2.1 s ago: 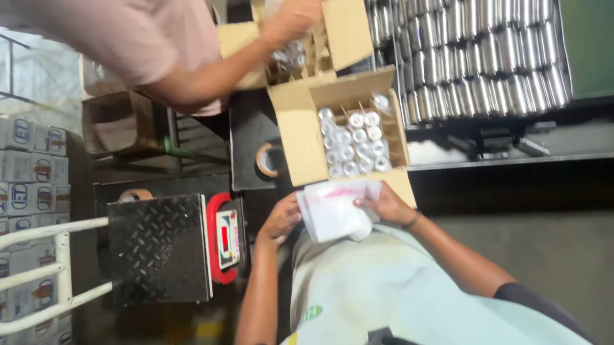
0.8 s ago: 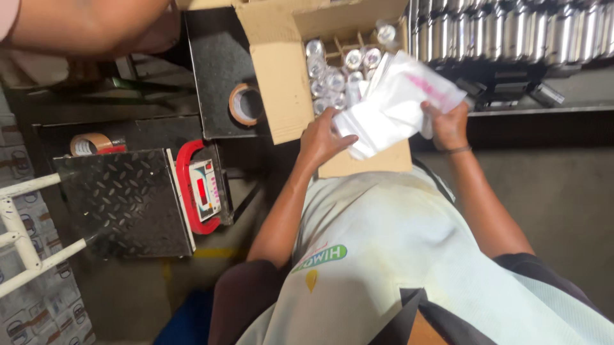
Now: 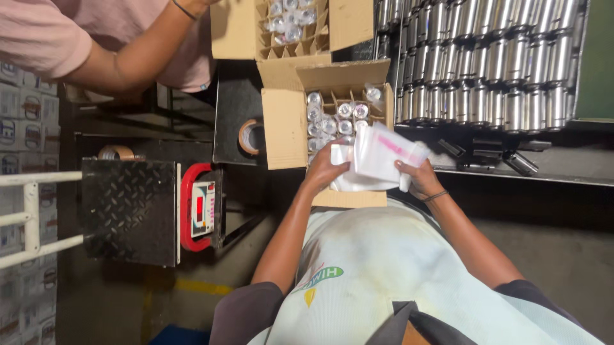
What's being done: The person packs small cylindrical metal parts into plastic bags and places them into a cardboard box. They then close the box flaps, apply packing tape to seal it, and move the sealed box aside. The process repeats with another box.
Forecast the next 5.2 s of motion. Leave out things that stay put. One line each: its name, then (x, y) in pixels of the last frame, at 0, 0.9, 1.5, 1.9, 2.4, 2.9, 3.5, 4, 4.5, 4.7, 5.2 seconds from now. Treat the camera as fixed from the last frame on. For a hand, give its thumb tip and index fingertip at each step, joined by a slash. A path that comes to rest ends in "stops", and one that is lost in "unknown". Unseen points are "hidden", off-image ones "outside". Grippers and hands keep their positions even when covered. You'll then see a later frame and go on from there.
stack of clear plastic bags with pink strip: (376, 158) (385, 154) (363, 162) (369, 176) (369, 180) (374, 176) (369, 149) (354, 136) (361, 143) (372, 162) (341, 141)
clear plastic bag: hidden hidden hidden hidden hidden hidden hidden hidden (404, 165) (395, 178) (370, 137)
left hand: (349, 166)/(342, 141) (346, 157)/(340, 147) (349, 161)/(344, 146) (354, 171)/(357, 150) (339, 186)/(348, 156) (345, 165)/(346, 156) (375, 136)/(383, 130) (370, 126)/(371, 119) (377, 145)/(377, 140) (392, 156)/(387, 154) (356, 141)/(351, 139)
right hand: (396, 164)/(396, 149) (439, 156)/(438, 146) (378, 167)/(380, 158) (402, 171)/(375, 140) (399, 183)/(382, 159) (399, 175)/(390, 174) (374, 162)/(372, 159) (364, 150)/(371, 144) (407, 154)/(408, 159) (392, 176)/(392, 147) (435, 142)/(420, 141)

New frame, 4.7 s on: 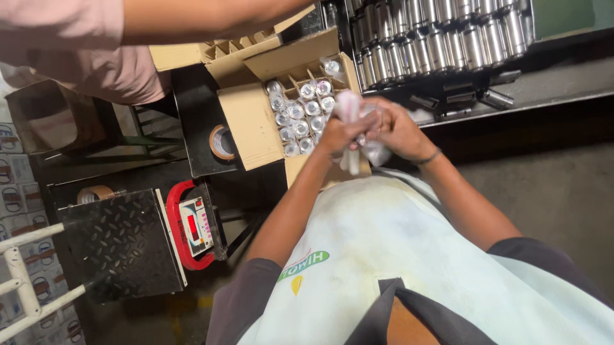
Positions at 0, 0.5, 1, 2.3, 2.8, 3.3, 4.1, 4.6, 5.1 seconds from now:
stack of clear plastic bags with pink strip: (349, 129) (313, 117) (295, 159) (314, 138) (311, 120) (321, 147) (299, 172) (304, 162) (302, 148)
shiny metal cylinder: hidden (390, 91) (341, 99) (289, 79) stops
clear plastic bag: (376, 139) (339, 105) (315, 92) (290, 78) stops
shiny metal cylinder: hidden hidden hidden hidden (422, 54) (337, 123) (295, 88) (293, 92) (291, 95)
clear plastic bag: hidden hidden hidden (355, 129) (333, 119) (333, 126) (295, 91) (293, 93) (291, 95)
left hand: (367, 118)/(362, 118) (327, 112)/(323, 112) (290, 130)/(295, 133) (333, 120)/(331, 115) (322, 116)/(316, 118) (327, 121)/(332, 124) (294, 147)/(298, 143) (302, 146)/(308, 140) (310, 121)/(311, 121)
right hand: (371, 137)/(364, 108) (406, 91)/(392, 95) (332, 112)/(338, 88) (363, 120)/(363, 106) (415, 69)/(435, 75) (343, 126)/(336, 113) (296, 112)/(293, 92) (290, 84)/(292, 72) (327, 118)/(331, 115)

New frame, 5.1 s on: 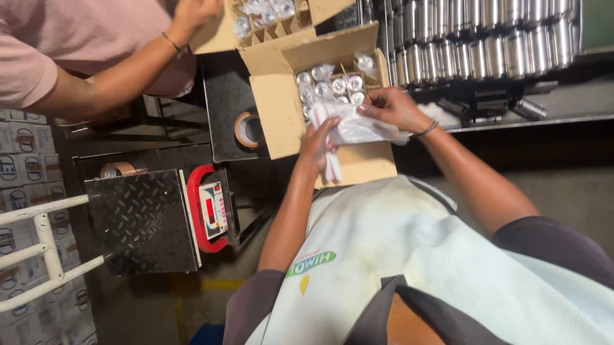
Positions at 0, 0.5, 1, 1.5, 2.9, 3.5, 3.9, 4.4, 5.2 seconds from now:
stack of clear plastic bags with pink strip: (326, 142) (316, 116) (365, 129) (329, 152) (334, 110) (345, 99) (348, 106) (362, 127) (326, 150)
shiny metal cylinder: hidden (428, 13) (382, 38) (338, 62) (328, 67) stops
clear plastic bag: (369, 127) (336, 105) (332, 113) (337, 66) (328, 67) stops
shiny metal cylinder: hidden hidden hidden hidden hidden (430, 29) (433, 44) (380, 95) (367, 72)
clear plastic bag: hidden hidden hidden hidden (359, 91) (367, 82) (375, 96) (344, 76) (366, 67)
left hand: (337, 116)/(337, 116) (327, 116)/(317, 117) (359, 125)/(365, 116) (330, 128)/(333, 126) (344, 107)/(336, 106) (355, 99)/(346, 102) (356, 103)/(350, 104) (360, 131)/(362, 113) (333, 134)/(336, 128)
right hand: (356, 114)/(360, 112) (410, 36)/(433, 26) (372, 129)/(369, 114) (334, 71)/(328, 54) (426, 20)/outside (426, 27)/(435, 20) (438, 54)/(441, 30) (399, 101)/(393, 109) (380, 77)/(378, 70)

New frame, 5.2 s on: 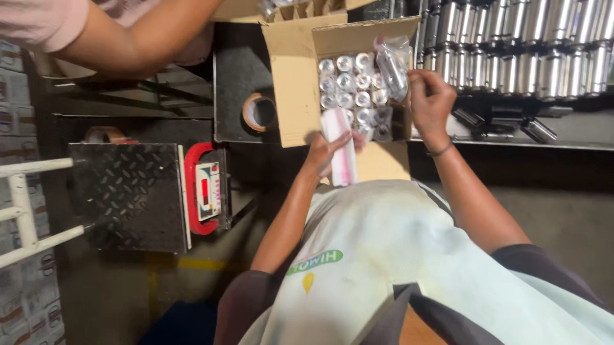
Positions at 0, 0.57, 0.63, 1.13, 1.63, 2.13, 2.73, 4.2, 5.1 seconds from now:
stack of clear plastic bags with pink strip: (340, 146) (348, 145) (348, 146) (334, 141) (369, 111) (359, 103) (339, 144) (360, 104) (336, 156)
shiny metal cylinder: (392, 71) (380, 68) (381, 67) (378, 63) (374, 59) stops
clear plastic bag: (392, 65) (381, 62) (382, 64) (378, 62) stops
shiny metal cylinder: hidden hidden hidden hidden hidden hidden (386, 123) (394, 134) hidden
clear plastic bag: hidden hidden hidden hidden (386, 124) (388, 104) (389, 125) (394, 134) hidden
left hand: (350, 131)/(353, 124) (356, 128)/(363, 127) (356, 128)/(363, 127) (348, 124)/(348, 115) (379, 115)/(373, 111) (371, 103)/(363, 100) (348, 112)/(352, 117) (371, 104)/(365, 104) (347, 131)/(351, 131)
right hand: (406, 78)/(406, 70) (378, 85)/(377, 59) (375, 72)/(380, 55) (374, 60)/(381, 55) (391, 128)/(397, 106) (493, 55)/(488, 69) (394, 131)/(388, 120) unknown

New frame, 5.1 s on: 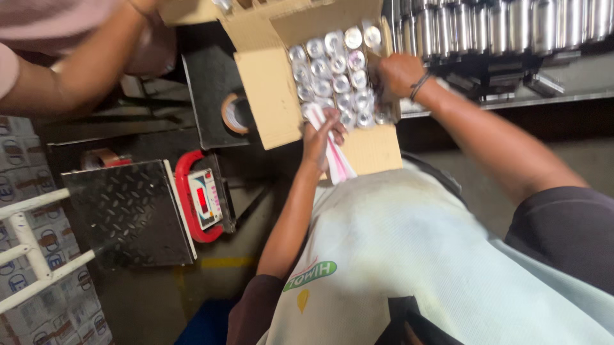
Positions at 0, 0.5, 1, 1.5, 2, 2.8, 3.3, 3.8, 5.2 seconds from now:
cardboard box with dividers: (331, 84) (331, 84) (331, 84) (331, 84) (331, 84) (331, 84) (331, 84) (331, 84) (344, 82)
stack of clear plastic bags with pink strip: (329, 144) (343, 112) (345, 88) (338, 75) (372, 74) (333, 111) (350, 107) (335, 88) (320, 160)
shiny metal cylinder: hidden hidden hidden outside (383, 70) hidden hidden hidden hidden
clear plastic bag: hidden hidden (384, 89) (362, 78) (376, 70) (362, 86) hidden hidden hidden
clear plastic bag: hidden hidden hidden hidden hidden hidden (374, 123) (366, 80) hidden
left hand: (337, 116)/(341, 115) (350, 86)/(358, 80) (370, 74)/(367, 69) (349, 76)/(341, 76) (373, 75)/(375, 75) (338, 90)/(338, 80) (368, 95)/(363, 91) (347, 82)/(339, 82) (333, 156)/(323, 138)
right hand: (387, 100)/(385, 83) (382, 80)/(381, 82) (398, 83)/(402, 74) outside (385, 84)/(372, 75) (353, 88)/(350, 78) (382, 101)/(374, 68) (447, 14)/(443, 26) (389, 117)/(386, 104)

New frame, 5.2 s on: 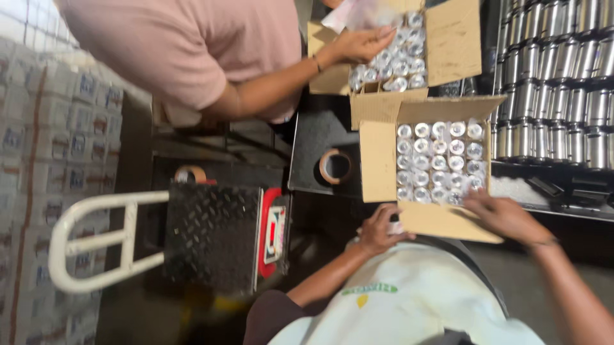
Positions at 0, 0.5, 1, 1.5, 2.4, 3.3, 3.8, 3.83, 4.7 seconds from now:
cardboard box with dividers: (436, 165) (417, 189) (417, 192) (419, 188) (418, 188) (416, 190) stops
stack of clear plastic bags with pink strip: (393, 228) (350, 194) (373, 195) (384, 206) (383, 211) (380, 215) (382, 217) (382, 217) (394, 275)
roll of brown packing tape: (336, 167) (336, 167) (336, 167) (336, 167) (437, 187) (436, 188) (437, 189) (437, 189) (426, 157)
left hand: (407, 227)/(401, 208) (384, 192)/(357, 173) (397, 178)/(399, 160) (413, 190)/(411, 169) (414, 200)/(418, 186) (419, 208)/(419, 189) (423, 211)/(422, 193) (425, 213)/(421, 194) (420, 268)/(390, 248)
right hand: (468, 203)/(462, 191) (455, 209)/(481, 175) (408, 219)/(420, 189) (430, 200)/(434, 172) (438, 196)/(446, 181) (436, 190)/(435, 176) (447, 199)/(445, 185) (446, 197)/(441, 182) (400, 149)/(415, 151)

